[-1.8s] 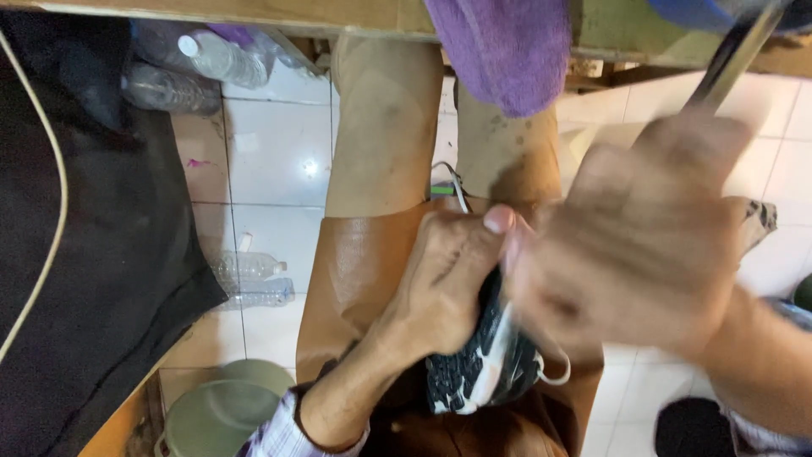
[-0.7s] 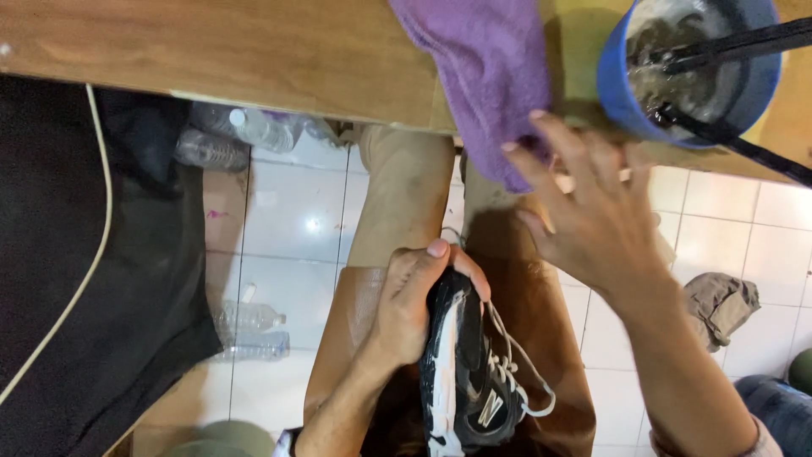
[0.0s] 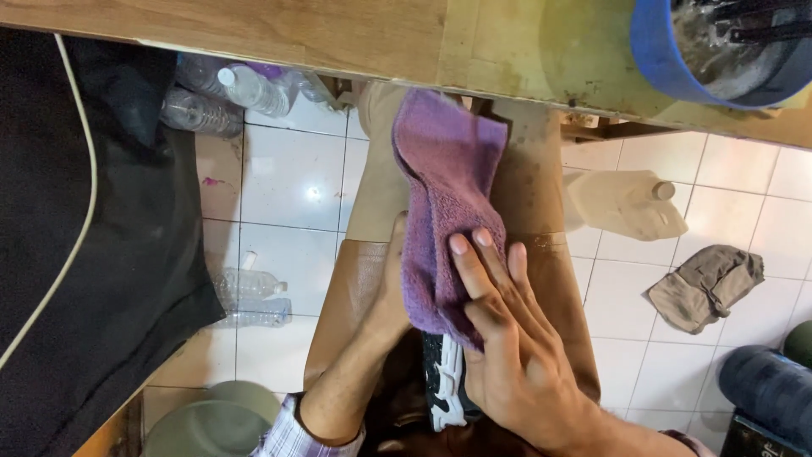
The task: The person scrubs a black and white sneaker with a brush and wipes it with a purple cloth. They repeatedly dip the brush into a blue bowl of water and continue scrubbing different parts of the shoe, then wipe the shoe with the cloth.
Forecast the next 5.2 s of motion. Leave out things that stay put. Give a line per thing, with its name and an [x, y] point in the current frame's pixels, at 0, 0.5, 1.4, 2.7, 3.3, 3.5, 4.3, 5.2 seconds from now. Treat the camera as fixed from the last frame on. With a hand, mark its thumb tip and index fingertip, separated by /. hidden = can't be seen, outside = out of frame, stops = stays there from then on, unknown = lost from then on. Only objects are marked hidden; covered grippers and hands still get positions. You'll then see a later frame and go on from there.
black and white sneaker: [447, 362] [443, 333] [426, 304] [471, 238] [439, 298] [439, 300] [466, 301] [461, 304]
purple cloth: [448, 209] [529, 326] [470, 308] [462, 57] stops
black long-handled brush: outside outside outside outside outside [785, 35] [609, 227] [605, 182]
left hand: [416, 219]/[422, 233] [413, 197]/[412, 237] [412, 190]/[456, 236] [337, 310]/[343, 289] [442, 232]/[408, 267] [450, 221]/[401, 256] [492, 232]/[466, 256] [494, 242]/[471, 261]
right hand: [472, 320]/[467, 321] [664, 351]/[670, 352] [497, 355]/[478, 364] [547, 209]/[565, 126] [726, 113]/[711, 114] [781, 47]/[773, 38] [568, 235]/[618, 240] [533, 210]/[549, 241]

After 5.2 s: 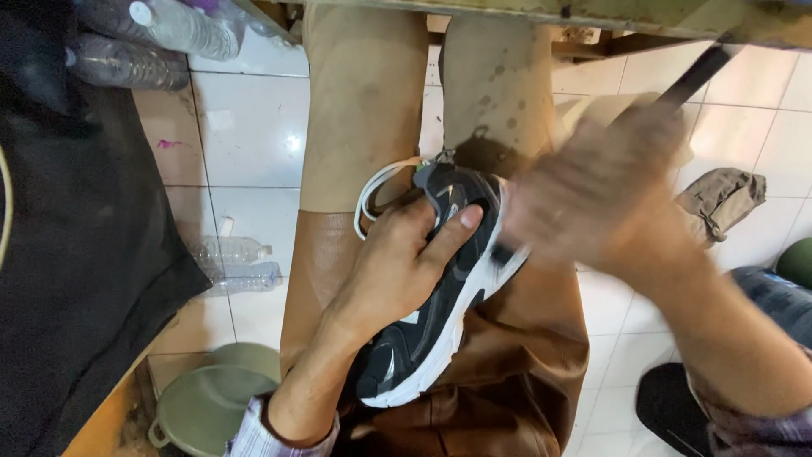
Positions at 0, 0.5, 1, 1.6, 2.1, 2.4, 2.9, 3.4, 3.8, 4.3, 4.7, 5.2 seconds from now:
black and white sneaker: [434, 292] [435, 290] [435, 286] [432, 287] [437, 286] [445, 285] [460, 300] [482, 303] [482, 299] [488, 302] stops
black long-handled brush: [615, 150] [582, 163] [544, 229] [590, 207] [640, 194] [669, 159] [684, 167] [675, 196] [680, 173] [672, 163] [659, 174] [706, 166]
left hand: [469, 216]/[445, 237] [467, 215]/[452, 230] [460, 202]/[456, 216] [460, 202]/[459, 203] [461, 198]/[462, 207] [468, 202]/[468, 204] [505, 243]/[476, 254] [520, 247]/[486, 259] [517, 245]/[478, 259] [521, 249]/[479, 258] [520, 259]/[478, 264] [518, 255]/[468, 266]
right hand: [517, 172]/[537, 212] [524, 201]/[531, 237] [487, 262]/[509, 288] [499, 239]/[530, 269] [547, 221]/[555, 254] [552, 190]/[564, 219] [590, 185]/[606, 227] [584, 199]/[607, 230] [579, 199]/[584, 231] [584, 177]/[603, 208] [573, 182]/[604, 219] [588, 193]/[595, 228]

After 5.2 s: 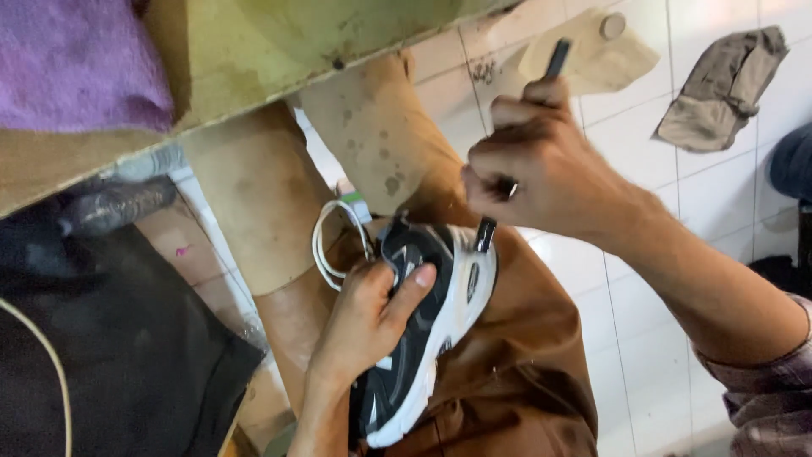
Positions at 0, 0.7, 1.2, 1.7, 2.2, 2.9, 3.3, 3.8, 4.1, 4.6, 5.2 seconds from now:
black and white sneaker: [419, 330] [418, 327] [418, 325] [417, 326] [418, 327] [416, 326] [414, 323] [414, 329] [413, 326] [363, 366] [253, 426]
purple cloth: [76, 63] [76, 63] [76, 63] [76, 63] [76, 63] [76, 63] [76, 63] [76, 63] [76, 63] [76, 63] outside
black long-handled brush: [520, 146] [555, 155] [588, 168] [588, 161] [549, 136] [531, 149] [504, 227] [506, 246] [514, 183] outside outside
left hand: [429, 272]/[388, 297] [430, 266]/[403, 291] [427, 263]/[404, 289] [424, 263]/[402, 287] [426, 264]/[390, 291] [426, 258]/[399, 294] [425, 263]/[412, 285] [426, 266]/[410, 288] [424, 267]/[406, 292] [329, 329]/[306, 384] [192, 407]/[222, 449]
right hand: [463, 192]/[480, 224] [494, 211]/[502, 245] [508, 222]/[513, 241] [503, 203]/[520, 222] [498, 165]/[523, 188] [469, 171]/[499, 186] [471, 234]/[482, 265] [477, 249]/[488, 275] [476, 193]/[504, 227] outside [199, 122]/[126, 74]

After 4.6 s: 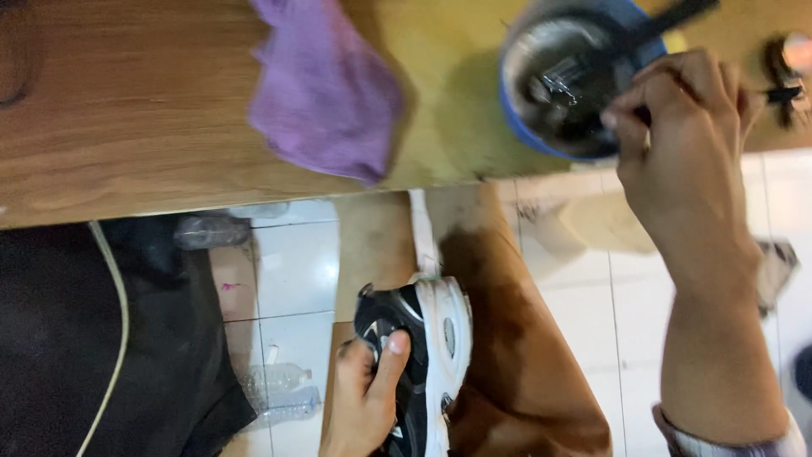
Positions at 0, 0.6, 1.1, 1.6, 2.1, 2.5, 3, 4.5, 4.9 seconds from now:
black and white sneaker: [419, 374] [345, 376] [372, 364] [359, 406] [355, 349] [361, 375] [358, 345] [256, 380] [316, 365]
purple cloth: [324, 91] [334, 77] [375, 131] [351, 301] [527, 332] [381, 288] [456, 308] [460, 47] [321, 65]
black long-handled brush: [691, 112] [632, 50] stops
left hand: [401, 334]/[367, 377] [313, 341]/[307, 394] [350, 345]/[335, 399] [336, 313]/[344, 344] [317, 306]/[312, 351] [324, 304]/[325, 347] [324, 306]/[318, 354] [343, 425]/outside [379, 405]/[322, 396]
right hand: [620, 118]/[627, 106] [388, 165]/[363, 131] [433, 177]/[442, 181] [389, 383]/[402, 392] [532, 327]/[552, 288] [400, 335]/[356, 306] [460, 354]/[459, 371] [429, 18]/outside [446, 349]/[414, 228]

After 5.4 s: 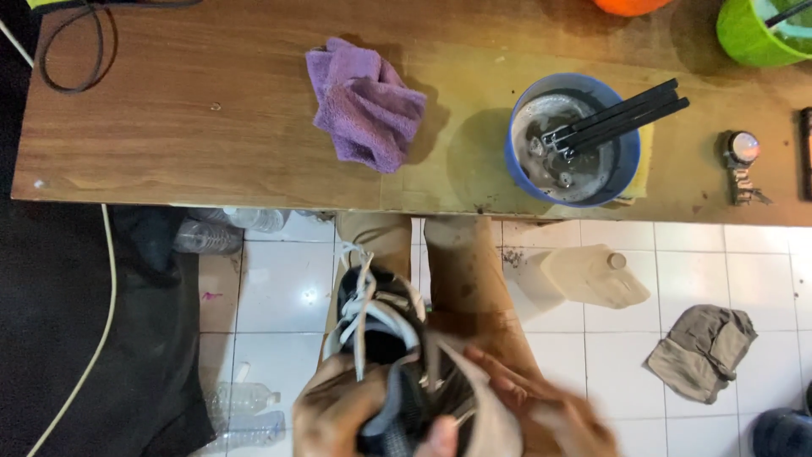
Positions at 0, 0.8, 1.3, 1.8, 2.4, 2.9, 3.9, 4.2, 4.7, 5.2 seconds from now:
black and white sneaker: [400, 368] [356, 381] [366, 358] [369, 354] [378, 344] [378, 347] [373, 338] [384, 343] [377, 341] [377, 338]
black long-handled brush: [622, 127] [608, 127] [636, 144] [521, 261] [489, 277] [467, 287] [464, 311] [477, 290] stops
left hand: [449, 416]/[421, 373] [356, 350]/[334, 384] [373, 311]/[344, 355] [380, 310]/[359, 354] [405, 308]/[387, 348] [404, 321]/[374, 358] [409, 311]/[401, 343] [407, 316]/[383, 354] [400, 321]/[381, 358] [386, 315]/[373, 355]
right hand: [521, 388]/[516, 358] [623, 131]/[595, 144] [673, 131]/[650, 132] [550, 281]/[544, 256] [496, 249]/[512, 297] [469, 269]/[496, 306] [451, 308]/[487, 365] [469, 281]/[495, 320] [470, 278]/[493, 326] [470, 291]/[492, 332]

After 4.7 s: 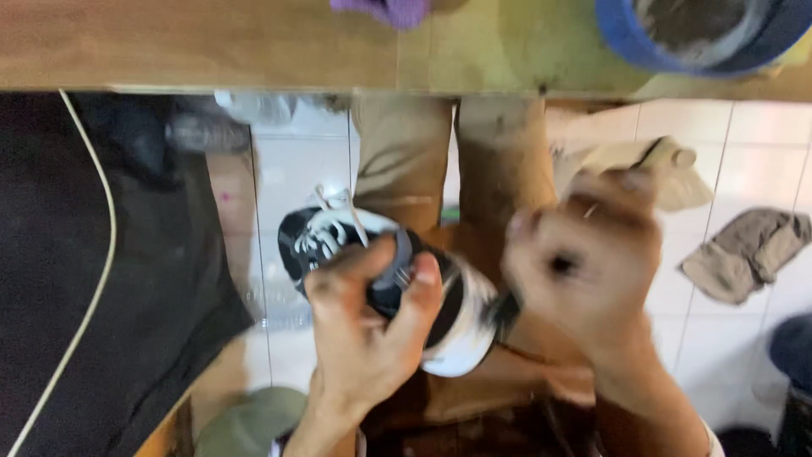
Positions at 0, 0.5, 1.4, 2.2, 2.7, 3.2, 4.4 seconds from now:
black and white sneaker: [396, 287] [396, 282] [430, 293] [385, 271] [392, 266] [397, 264] [407, 259]
black long-handled brush: [571, 248] [567, 257] [614, 270] [524, 312] [464, 341] [479, 320] [458, 328]
left hand: [428, 261]/[401, 306] [407, 254]/[391, 301] [380, 411]/[346, 346] [377, 343]/[371, 353] [383, 325]/[370, 323] [387, 323]/[366, 340] [400, 312]/[365, 346]
right hand: [527, 201]/[558, 269] [525, 218]/[554, 276] [587, 215]/[635, 283] unknown

